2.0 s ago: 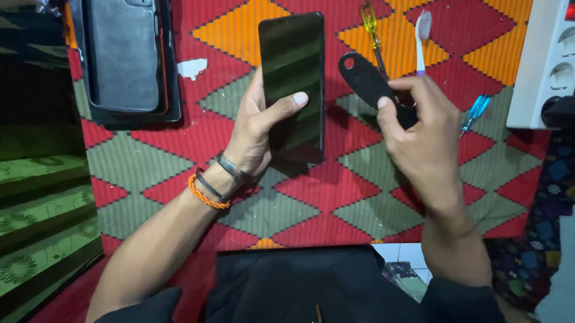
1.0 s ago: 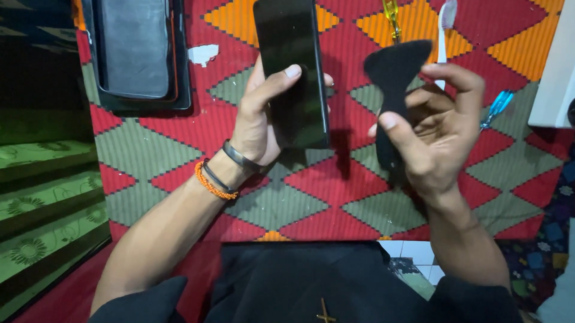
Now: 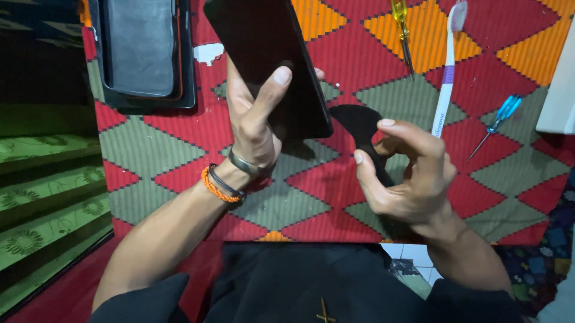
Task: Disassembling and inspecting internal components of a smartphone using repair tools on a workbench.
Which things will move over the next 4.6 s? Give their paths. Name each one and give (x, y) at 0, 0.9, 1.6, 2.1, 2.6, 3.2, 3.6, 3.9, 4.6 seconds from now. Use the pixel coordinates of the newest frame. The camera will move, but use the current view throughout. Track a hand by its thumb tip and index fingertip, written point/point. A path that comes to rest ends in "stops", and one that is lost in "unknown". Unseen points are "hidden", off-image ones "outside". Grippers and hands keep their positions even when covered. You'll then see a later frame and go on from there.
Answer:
black smartphone body with silver inner frame: (271, 63) (273, 64) (273, 64) (262, 73) (276, 81) (292, 82) (326, 98) (328, 104) (322, 126)
phone display panel with copper-coloured back: (270, 61) (271, 62) (271, 62) (259, 71) (280, 68) (352, 60) (426, 39) (419, 39) (397, 42)
black fan-shaped pry tool: (365, 142) (362, 142) (349, 147) (331, 145) (334, 163) (381, 103) (453, 73) (441, 76) (420, 83)
left hand: (284, 73)/(255, 21) (290, 78)/(242, 28) (283, 63)/(245, 19) (276, 60)/(297, 46) (288, 76)/(266, 43) (305, 75)/(325, 57) (330, 91)/(312, 55) (334, 98)/(300, 44) (321, 109)/(295, 56)
right hand: (358, 149)/(389, 126) (356, 141)/(377, 130) (343, 152)/(346, 117) (334, 152)/(329, 131) (326, 160)/(339, 150) (374, 113)/(390, 89) (451, 76)/(467, 59) (437, 80)/(454, 63) (417, 88)/(430, 68)

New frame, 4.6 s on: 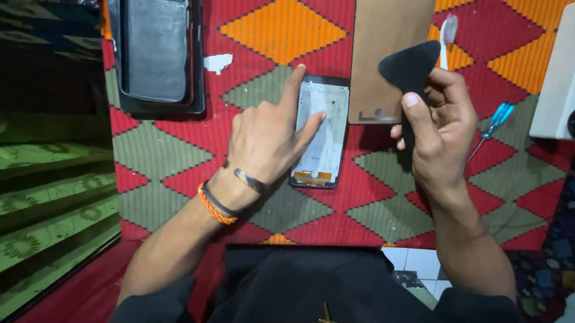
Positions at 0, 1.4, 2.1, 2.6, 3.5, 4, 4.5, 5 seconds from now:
phone display panel with copper-coloured back: (388, 52) (287, 4) outside (275, 5) (275, 5) (275, 5) hidden hidden
black fan-shaped pry tool: (411, 90) (438, 73) (433, 75) (416, 82) (384, 99) (367, 116) (356, 133) (348, 103)
left hand: (320, 115)/(295, 66) (260, 27)/(269, 0) (263, 11)/(261, 14) (320, 120)/(331, 75) (312, 115)/(313, 75) (293, 139)/(308, 74) (294, 150)/(313, 76) (296, 154)/(308, 75)
right hand: (409, 94)/(421, 76) (437, 74)/(435, 66) (431, 77)/(430, 68) (413, 85)/(416, 75) (380, 103)/(379, 81) (360, 123)/(367, 100) (353, 150)/(353, 125) (366, 95)/(340, 82)

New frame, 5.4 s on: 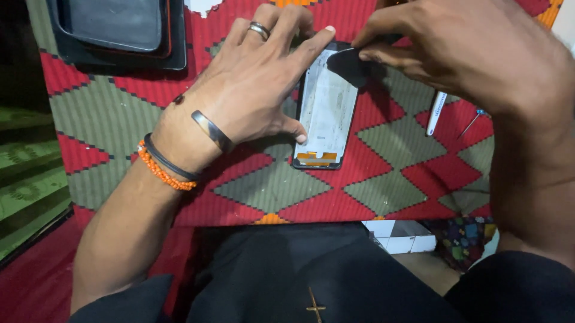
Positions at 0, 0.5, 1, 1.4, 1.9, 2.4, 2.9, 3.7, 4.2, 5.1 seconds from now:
black fan-shaped pry tool: (362, 61) (362, 67) (359, 93) (357, 99) (361, 82) (358, 95) (361, 85) (350, 107) (360, 83) (350, 109)
right hand: (364, 58)/(368, 48) (371, 67)/(367, 48) (360, 91)/(355, 76) (360, 100)/(356, 82) (365, 84)/(362, 64) (362, 95)/(357, 76) (362, 84)/(362, 63) (347, 109)/(353, 86) (364, 85)/(363, 61) (353, 107)/(353, 85)

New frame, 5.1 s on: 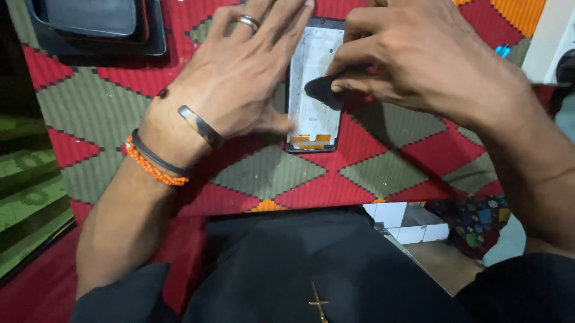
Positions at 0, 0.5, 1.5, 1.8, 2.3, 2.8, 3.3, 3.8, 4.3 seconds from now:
black fan-shaped pry tool: (339, 87) (337, 68) (346, 86) (343, 97) (345, 95) (341, 107) (341, 102) (347, 80) (344, 84)
left hand: (298, 131)/(309, 7) (295, 155)/(316, 20) (294, 158)/(316, 22) (293, 153)/(315, 22) (295, 151)/(317, 24) (295, 154)/(319, 23) (296, 154)/(317, 24) (293, 150)/(318, 26) (296, 150)/(317, 30)
right hand: (342, 84)/(340, 62) (338, 70)/(345, 48) (351, 86)/(355, 59) (346, 95)/(348, 82) (350, 95)/(358, 74) (340, 99)/(354, 90) (345, 96)/(354, 85) (359, 78)/(356, 63) (354, 78)/(365, 62)

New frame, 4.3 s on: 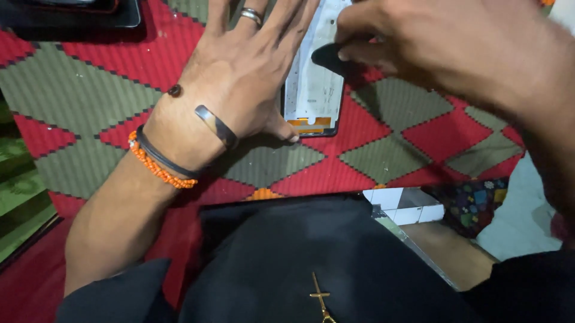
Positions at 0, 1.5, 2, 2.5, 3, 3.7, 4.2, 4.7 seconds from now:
black fan-shaped pry tool: (345, 55) (349, 26) (346, 53) (345, 51) (343, 56) (355, 12) (352, 43) (357, 23)
left hand: (292, 131)/outside (288, 138)/outside (288, 139)/outside (288, 140)/outside (290, 139)/outside (292, 137)/outside (304, 138)/outside (289, 143)/outside
right hand: (356, 48)/(368, 29) (359, 25)/outside (372, 40)/(370, 25) (355, 42)/(371, 20) (354, 53)/(370, 28) (356, 27)/outside (356, 40)/(372, 22) (355, 13)/(382, 7)

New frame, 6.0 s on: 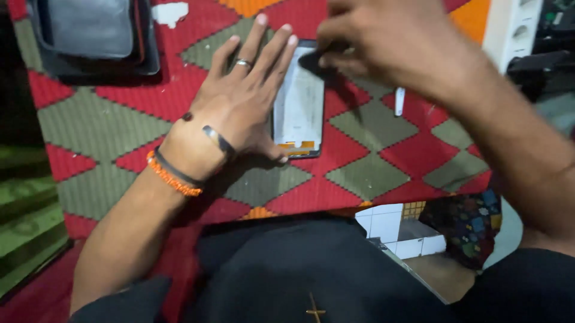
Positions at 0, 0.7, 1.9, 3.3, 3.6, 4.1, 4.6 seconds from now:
black fan-shaped pry tool: (323, 61) (318, 86) (322, 101) (367, 109) (380, 123) (392, 131) (385, 135)
left hand: (279, 160)/(292, 39) (282, 163)/(291, 40) (281, 158)/(292, 41) (289, 142)/(302, 49) (294, 136)/(304, 47) (295, 80)/(285, 73) (162, 169)/(168, 156)
right hand: (329, 60)/(330, 42) (318, 86)/(324, 64) (325, 100)/(331, 82) (353, 108)/(365, 98) (369, 121)/(380, 114) (382, 128)/(391, 125) (378, 132)/(386, 130)

